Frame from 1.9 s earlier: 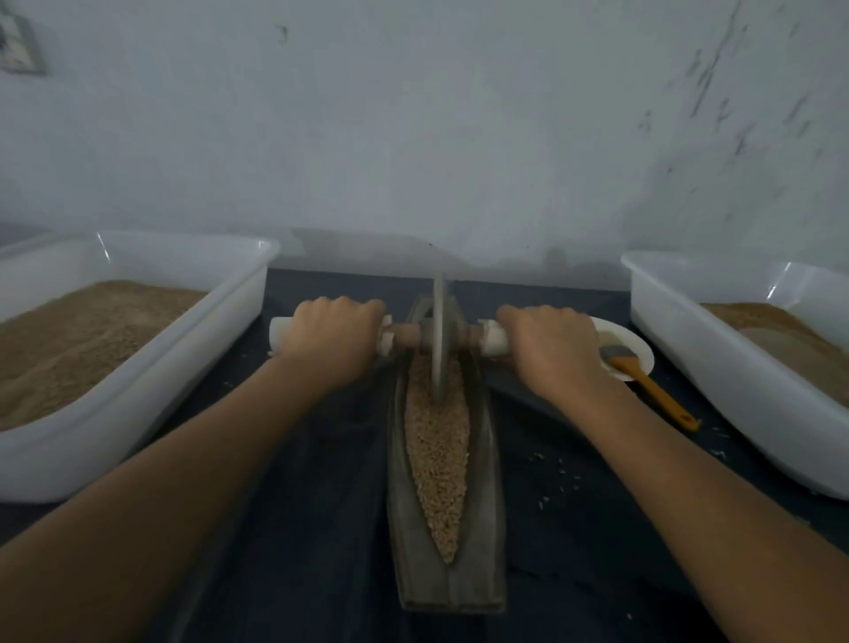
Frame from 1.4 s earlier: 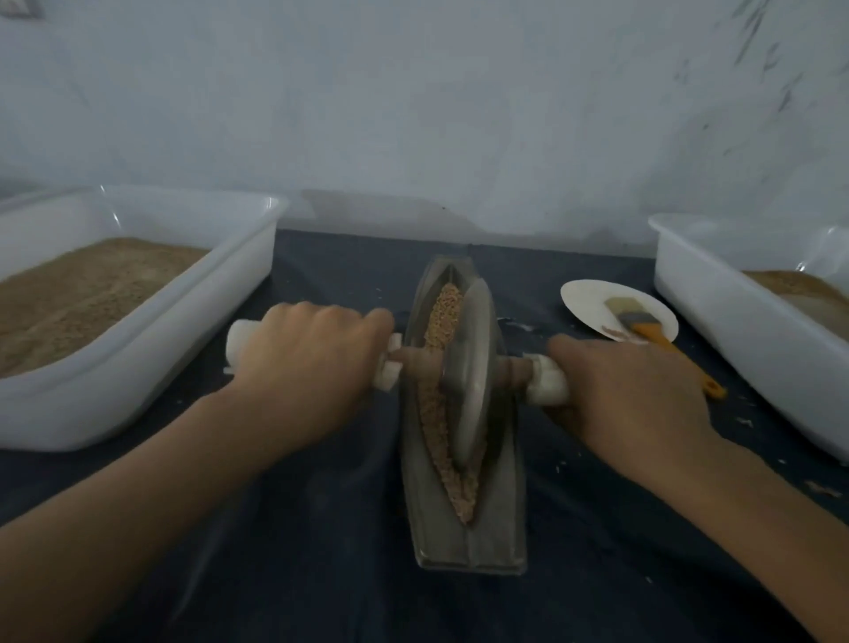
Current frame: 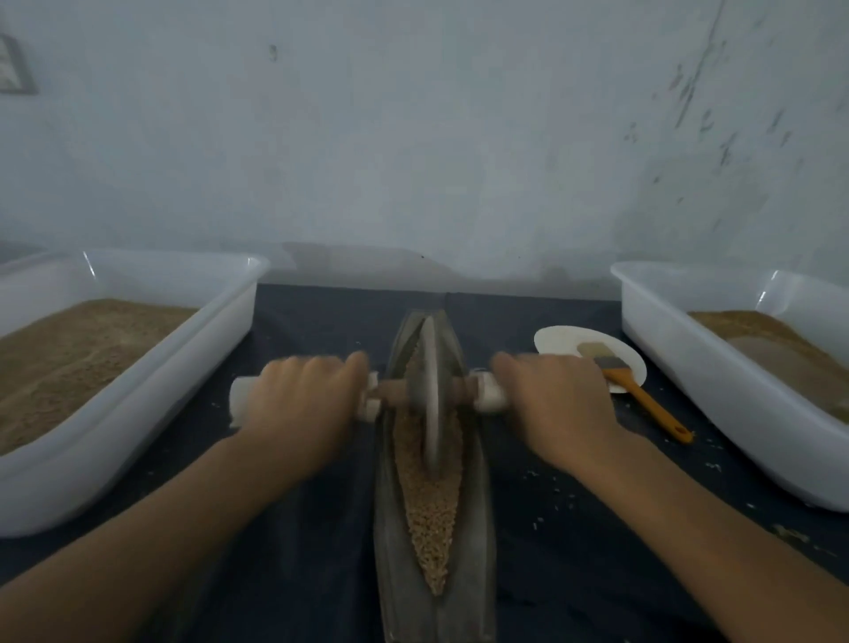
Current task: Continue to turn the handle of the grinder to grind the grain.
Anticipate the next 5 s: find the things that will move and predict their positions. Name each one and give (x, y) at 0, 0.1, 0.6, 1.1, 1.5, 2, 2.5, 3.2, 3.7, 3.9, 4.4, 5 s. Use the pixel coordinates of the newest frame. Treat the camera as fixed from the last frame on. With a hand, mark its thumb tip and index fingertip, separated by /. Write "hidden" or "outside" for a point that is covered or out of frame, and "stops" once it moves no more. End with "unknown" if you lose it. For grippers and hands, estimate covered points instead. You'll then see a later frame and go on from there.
metal grinding wheel with white-wrapped handles: (431, 392) (435, 439) (431, 353) (435, 409) (439, 405) (440, 358) (434, 390) (448, 439) (438, 336) (445, 377) (439, 366) (441, 433)
left hand: (362, 397)/(356, 379) (346, 472)/(348, 435) (364, 360)/(355, 342) (350, 421)/(348, 396) (353, 409)/(352, 385) (372, 357)/(367, 338) (357, 401)/(353, 380) (340, 444)/(339, 426) (370, 334)/(365, 319) (371, 369)/(366, 353) (371, 365)/(363, 348) (349, 439)/(346, 415)
right hand: (491, 403)/(497, 381) (519, 471)/(519, 436) (487, 362)/(491, 342) (504, 426)/(502, 402) (486, 417)/(499, 396) (481, 374)/(494, 358) (484, 395)/(489, 377) (526, 478)/(528, 438) (499, 348)/(504, 333) (507, 399)/(512, 383) (498, 379)/(508, 367) (550, 492)/(545, 438)

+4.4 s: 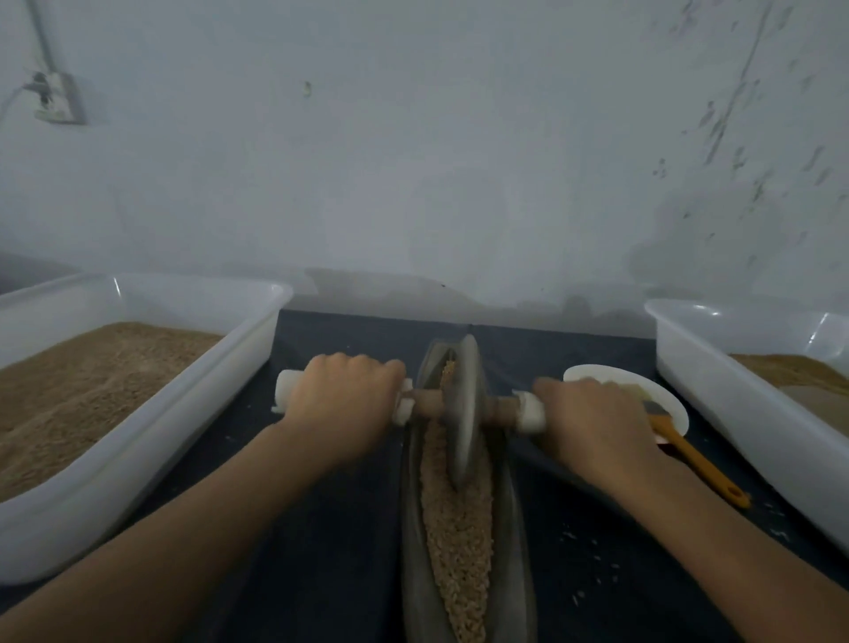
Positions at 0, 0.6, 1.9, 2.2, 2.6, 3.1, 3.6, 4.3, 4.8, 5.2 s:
metal grinding wheel with white-wrapped handles: (464, 408) (469, 487) (459, 397) (458, 443) (460, 452) (472, 460) (445, 402) (467, 465) (462, 420) (461, 460)
left hand: (392, 404)/(385, 386) (367, 489)/(367, 465) (387, 393)/(387, 380) (376, 441)/(375, 423) (371, 457)/(370, 435) (376, 454)/(379, 431) (387, 413)/(374, 408) (378, 455)/(376, 437) (389, 417)/(388, 404) (387, 457)/(381, 437)
right hand: (527, 424)/(539, 412) (590, 561)/(587, 500) (531, 406)/(542, 398) (549, 471)/(563, 452) (542, 475)/(560, 454) (551, 507)/(569, 477) (529, 406)/(530, 389) (543, 506)/(554, 471) (524, 434)/(532, 417) (533, 484)/(540, 456)

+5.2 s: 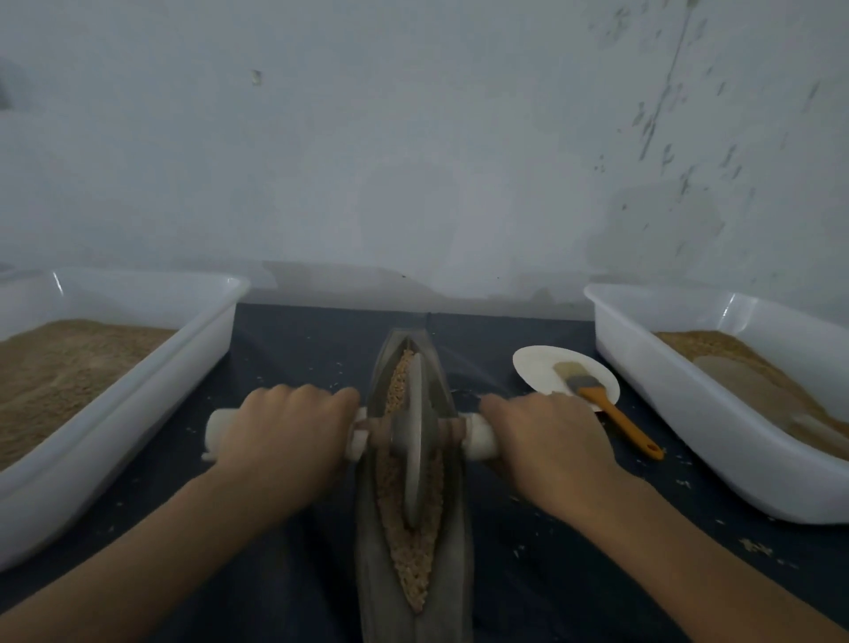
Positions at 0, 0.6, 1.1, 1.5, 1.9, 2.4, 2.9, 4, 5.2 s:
metal grinding wheel with white-wrapped handles: (417, 434) (425, 435) (408, 382) (430, 458) (426, 411) (419, 466) (419, 380) (406, 387) (431, 485)
left hand: (348, 435)/(341, 416) (345, 435)/(343, 416) (348, 398)/(339, 385) (338, 463)/(339, 435) (350, 406)/(350, 388) (348, 476)/(341, 448) (355, 375)/(353, 364) (353, 398)/(347, 384) (332, 505)/(336, 469)
right hand: (482, 451)/(488, 426) (484, 466)/(491, 439) (469, 384)/(471, 365) (496, 503)/(504, 461) (474, 426)/(488, 408) (511, 505)/(510, 466) (472, 395)/(481, 377) (474, 382)/(472, 369) (545, 551)/(537, 495)

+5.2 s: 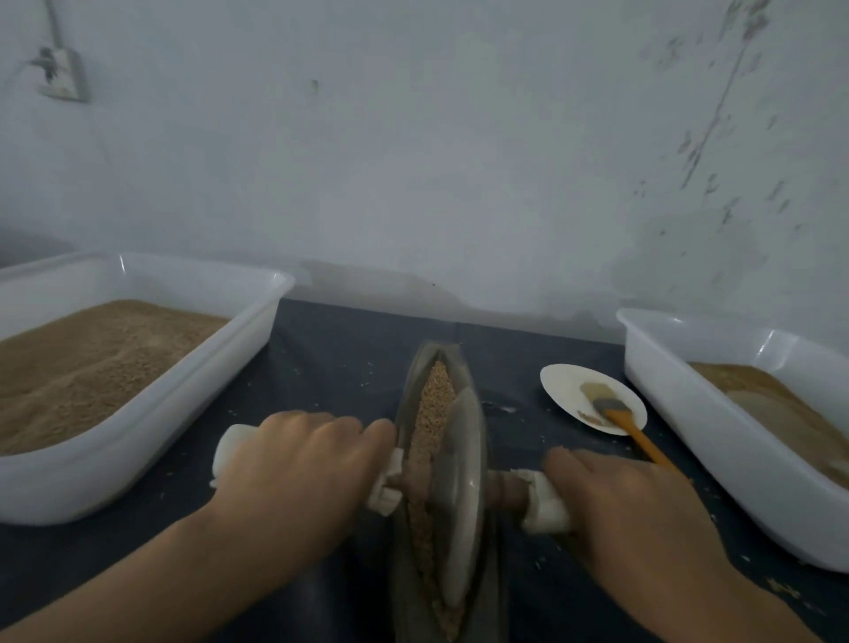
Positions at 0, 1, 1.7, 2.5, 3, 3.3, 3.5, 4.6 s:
metal grinding wheel with white-wrapped handles: (460, 488) (458, 472) (454, 472) (452, 419) (445, 418) (441, 397) (435, 472) (459, 480)
left hand: (365, 497)/(374, 462) (370, 466)/(371, 438) (368, 487)/(381, 448) (382, 412)/(383, 388) (380, 415)/(379, 396) (381, 402)/(378, 384) (367, 479)/(361, 465) (356, 498)/(366, 455)
right hand: (566, 565)/(563, 509) (540, 531)/(549, 487) (541, 533)/(549, 486) (514, 447)/(529, 429) (515, 433)/(523, 415) (512, 406)/(517, 388) (562, 519)/(547, 466) (542, 542)/(545, 491)

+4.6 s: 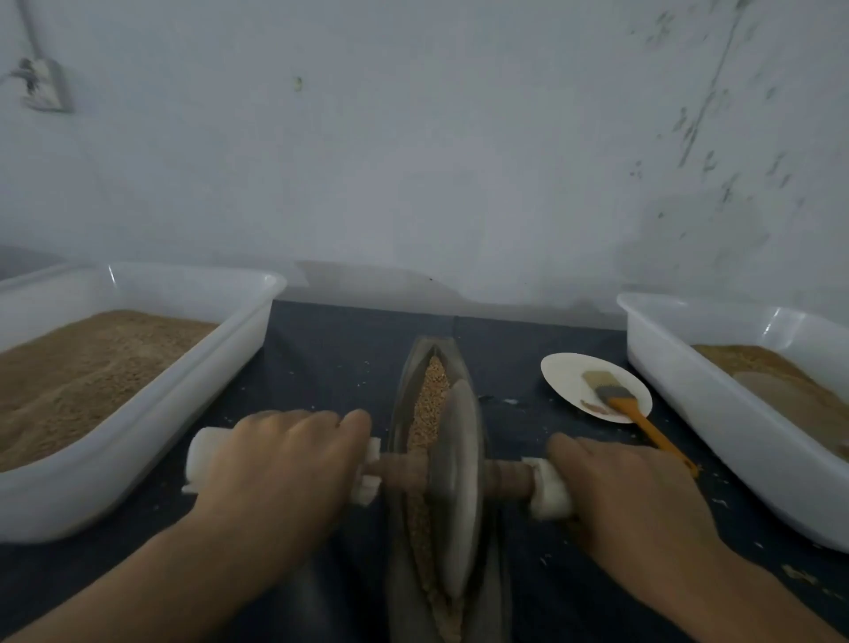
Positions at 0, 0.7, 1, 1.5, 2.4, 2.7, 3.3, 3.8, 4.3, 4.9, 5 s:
metal grinding wheel with white-wrapped handles: (458, 477) (438, 467) (440, 448) (453, 429) (430, 438) (451, 478) (442, 420) (447, 416) (450, 444) (446, 372) (447, 359)
left hand: (353, 501)/(360, 456) (333, 493)/(326, 474) (347, 458)/(335, 442) (344, 449)/(350, 430) (345, 452)/(330, 434) (295, 516)/(297, 482) (356, 428)/(344, 411) (352, 411)/(345, 396) (348, 453)/(342, 431) (361, 365)/(361, 351) (362, 354)/(363, 339)
right hand: (547, 537)/(547, 485) (564, 498)/(551, 457) (538, 475)/(547, 446) (528, 461)/(540, 437) (543, 444)/(537, 426) (571, 531)/(576, 487) (530, 440)/(535, 419) (523, 440)/(539, 419) (545, 485)/(548, 449) (511, 387)/(520, 368) (509, 375)/(518, 355)

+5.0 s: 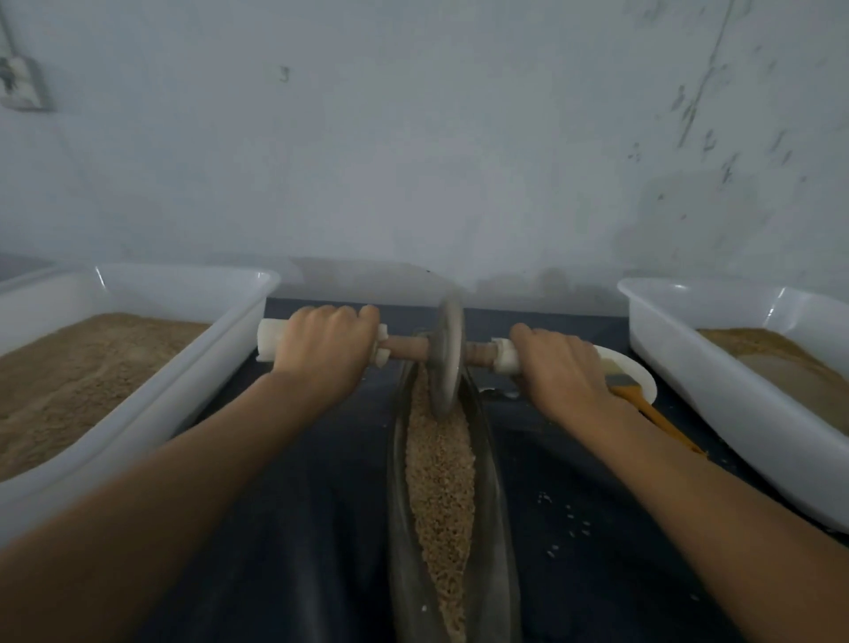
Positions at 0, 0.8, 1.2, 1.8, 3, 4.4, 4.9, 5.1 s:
metal grinding wheel with white-wrapped handles: (447, 353) (459, 441) (455, 444) (442, 394) (461, 467) (454, 368) (463, 497) (450, 434)
left hand: (360, 350)/(359, 335) (348, 431)/(350, 413) (349, 445)/(343, 423) (360, 399)/(349, 383) (339, 465)/(334, 446) (377, 356)/(374, 341) (342, 496)/(335, 473) (360, 431)/(352, 413)
right hand: (510, 366)/(519, 346) (538, 468)/(550, 444) (530, 474)/(544, 445) (517, 408)/(524, 390) (586, 544)/(578, 477) (505, 385)/(520, 372) (596, 573)/(589, 513) (542, 475)/(550, 445)

